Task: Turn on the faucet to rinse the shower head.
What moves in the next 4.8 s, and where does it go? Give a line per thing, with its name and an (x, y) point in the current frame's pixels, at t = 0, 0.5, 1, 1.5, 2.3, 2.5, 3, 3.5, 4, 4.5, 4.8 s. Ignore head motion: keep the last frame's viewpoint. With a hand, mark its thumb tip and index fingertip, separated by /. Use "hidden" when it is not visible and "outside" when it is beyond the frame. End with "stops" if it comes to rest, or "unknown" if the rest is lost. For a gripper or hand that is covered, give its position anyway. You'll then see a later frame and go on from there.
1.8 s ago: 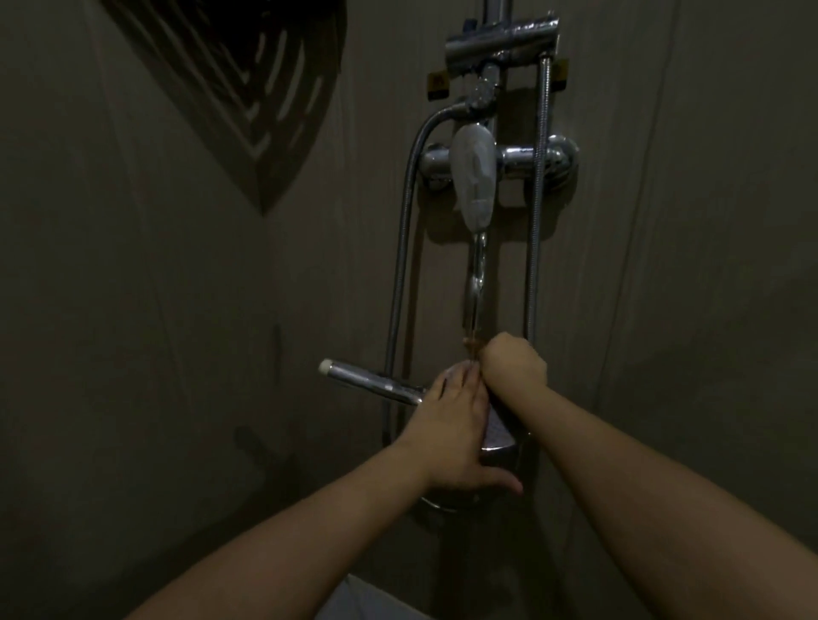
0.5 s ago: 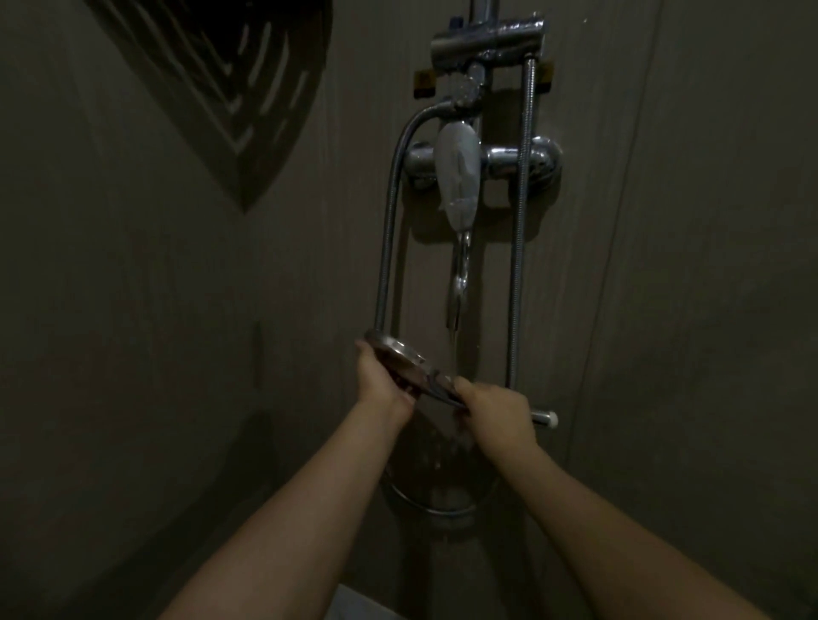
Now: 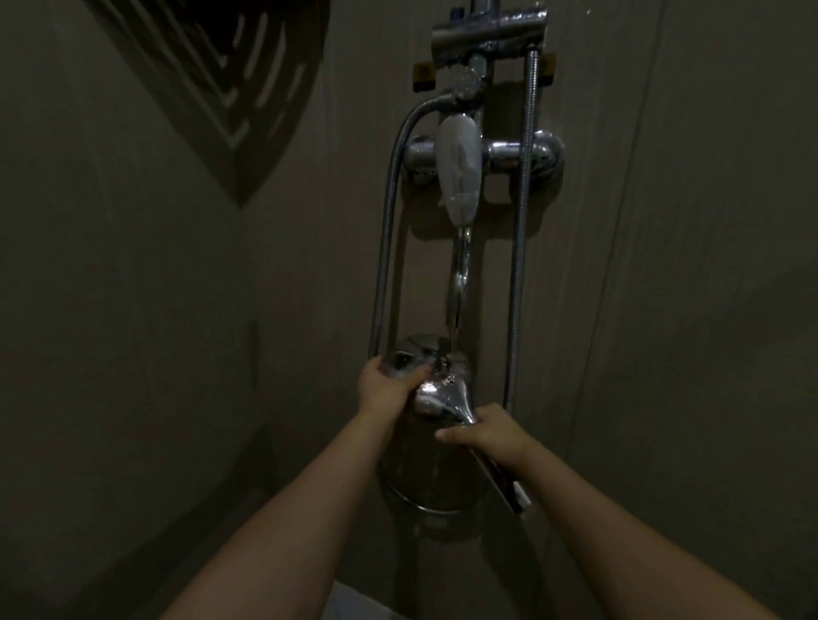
chrome handheld shower head: (435, 380) (446, 370) (434, 373) (470, 379) (436, 369) (424, 376) (441, 402) (426, 376) (427, 374) (444, 353) (433, 371)
left hand: (430, 368)/(398, 358) (391, 338)/(411, 341) (425, 342)/(422, 339) (452, 347)/(440, 341) (397, 369)/(415, 356) (375, 380)/(397, 368) (373, 359)/(381, 377) (425, 362)/(416, 366) (412, 377)/(406, 356) (469, 374)/(435, 317) (412, 400)/(442, 346)
right hand: (438, 441)/(448, 437) (465, 421)/(464, 415) (477, 422)/(478, 394) (520, 395)/(520, 373) (492, 376)/(488, 361) (487, 386)/(476, 348) (462, 460)/(481, 442) (477, 402)/(457, 369) (428, 356)/(443, 337) (464, 350)/(454, 350) (451, 349)/(454, 353)

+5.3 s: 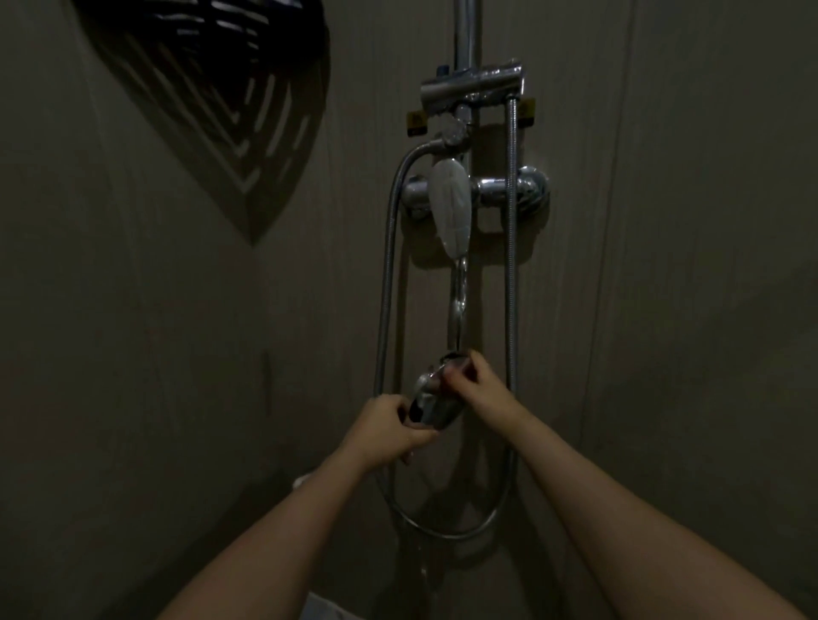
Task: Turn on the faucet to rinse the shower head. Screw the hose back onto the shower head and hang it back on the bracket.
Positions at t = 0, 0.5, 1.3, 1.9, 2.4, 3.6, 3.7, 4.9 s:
chrome handheld shower head: (436, 396) (449, 399) (429, 394) (448, 403) (429, 399) (353, 427) (344, 428) (303, 305)
left hand: (434, 436)/(420, 428) (446, 389)/(421, 368) (405, 410)/(417, 398) (407, 394)/(406, 386) (388, 407)/(369, 393) (309, 408)/(313, 390) (296, 410)/(303, 390) (252, 346)/(249, 346)
right hand: (440, 365)/(446, 351) (503, 358)/(493, 387) (455, 353)/(448, 362) (469, 355)/(480, 381) (505, 281)/(489, 294) (434, 426)/(452, 442) (427, 440)/(443, 457) (415, 418)/(420, 435)

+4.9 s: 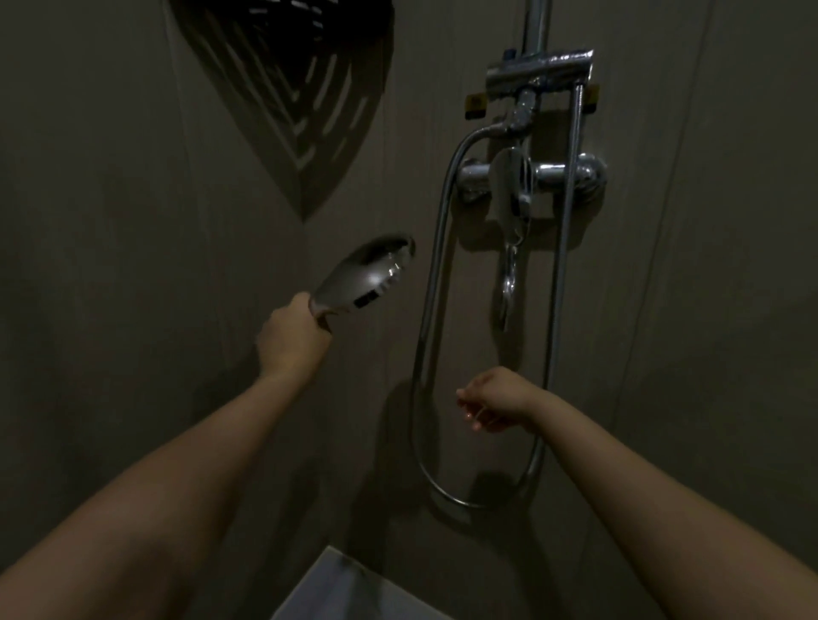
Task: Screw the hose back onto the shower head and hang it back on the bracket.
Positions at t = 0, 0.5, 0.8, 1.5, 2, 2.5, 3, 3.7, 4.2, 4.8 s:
chrome handheld shower head: (360, 277) (399, 203) outside outside outside outside outside outside outside outside
flexible metal shower hose: (473, 506) (473, 506) (473, 506) (473, 506) (473, 506) (484, 503) (487, 493) (571, 374) (517, 380) (505, 363)
left hand: (314, 313)/(310, 312) (381, 248)/(384, 258) (378, 74)/(376, 64) outside outside outside outside outside outside outside
right hand: (458, 390)/(464, 405) (402, 333)/(404, 311) (365, 183)/(361, 176) outside (579, 15)/(578, 25) (561, 135)/(566, 115) (557, 100)/(562, 89) outside outside outside

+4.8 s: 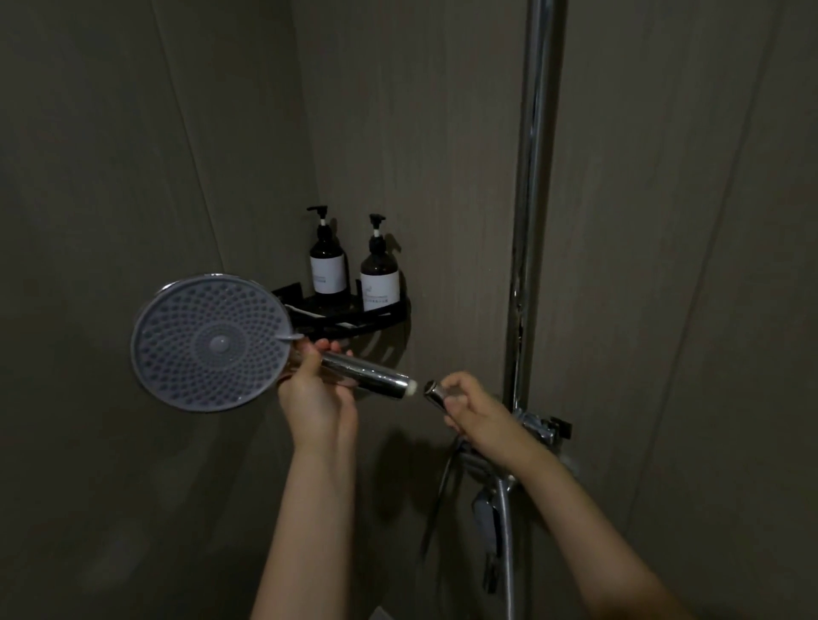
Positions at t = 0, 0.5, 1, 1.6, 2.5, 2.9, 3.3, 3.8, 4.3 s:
chrome handheld shower head: (220, 344) (223, 349) (218, 357) (226, 370) (223, 367) (228, 368) stops
flexible metal shower hose: (507, 556) (530, 560) (498, 565) (528, 569) (512, 565) (522, 564) (509, 564) (510, 567) (517, 570)
left hand: (318, 342)/(314, 337) (320, 350)/(316, 343) (315, 352)/(314, 347) (317, 362)/(314, 362) (313, 358)/(313, 360) (318, 360)/(316, 361) stops
right hand: (438, 395)/(428, 397) (436, 401)/(429, 397) (435, 407)/(430, 385) (431, 403)/(425, 408) (425, 416)/(425, 414) (436, 397)/(432, 421) (429, 404)/(426, 403) (431, 402)/(428, 410) (428, 414)/(430, 411)

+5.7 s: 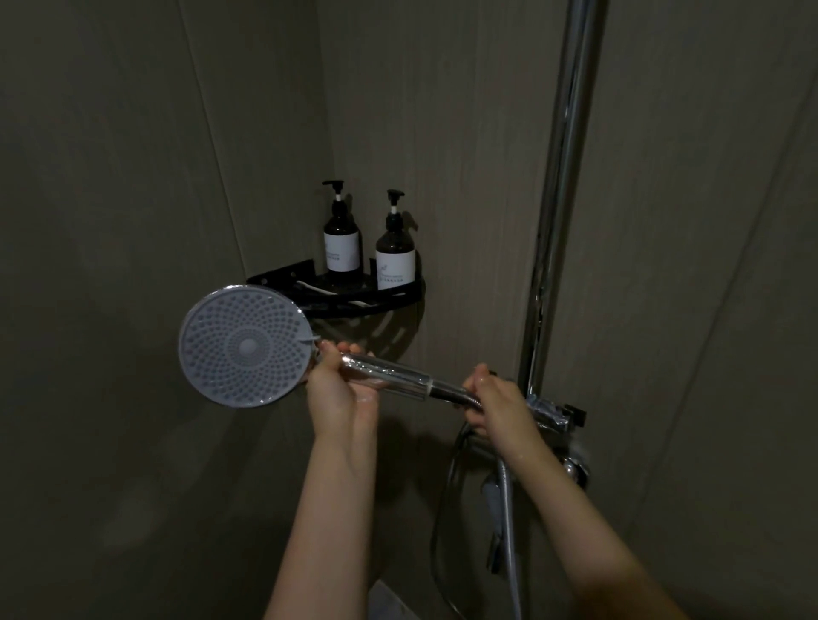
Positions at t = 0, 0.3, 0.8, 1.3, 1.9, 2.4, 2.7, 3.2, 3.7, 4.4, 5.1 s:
chrome handheld shower head: (249, 346) (245, 351) (232, 348) (240, 350) (279, 339) (279, 327) (277, 333) (321, 311) (362, 320) (391, 350) (384, 349)
flexible metal shower hose: (511, 556) (502, 554) (497, 555) (510, 558) (500, 562) (469, 569) (490, 599) (473, 605) (454, 605) (440, 594) (447, 613)
left hand: (335, 339)/(336, 340) (331, 341)/(334, 344) (321, 339)/(321, 342) (327, 345)/(327, 347) (363, 353)/(357, 352) (367, 339)/(361, 371) (358, 343)/(357, 351) (399, 340)/(386, 361) (416, 359)/(406, 376) (396, 414)/(393, 398) (389, 416)/(388, 404)
right hand: (468, 366)/(454, 394) (470, 363)/(449, 398) (439, 393)/(434, 400) (432, 401)/(438, 422) (406, 456)/(423, 448) (395, 481)/(414, 465) (416, 412)/(424, 413) (396, 457)/(408, 452) (393, 479)/(409, 463) (507, 434)/(498, 448) (506, 443)/(501, 435)

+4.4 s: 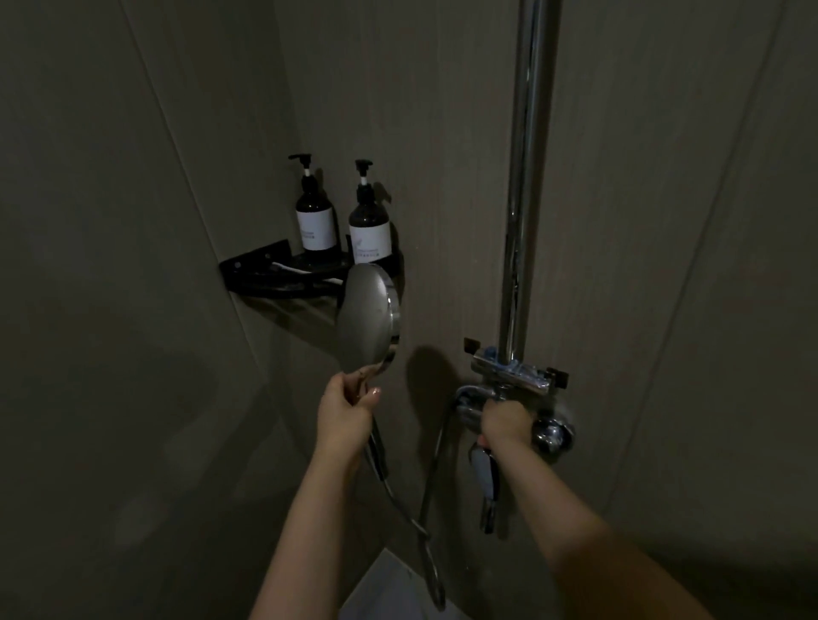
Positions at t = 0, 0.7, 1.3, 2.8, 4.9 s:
chrome handheld shower head: (368, 325) (360, 324) (351, 334) (443, 337) (444, 330)
flexible metal shower hose: (427, 556) (435, 573) (428, 580) stops
left hand: (378, 388)/(373, 373) (369, 390)/(368, 379) (360, 400)/(357, 387) (424, 403)/(418, 393) (427, 397)/(418, 397)
right hand: (492, 401)/(484, 415) (492, 410)/(485, 402) (508, 423)/(498, 421) (485, 484)/(482, 497) (558, 422)/(546, 422)

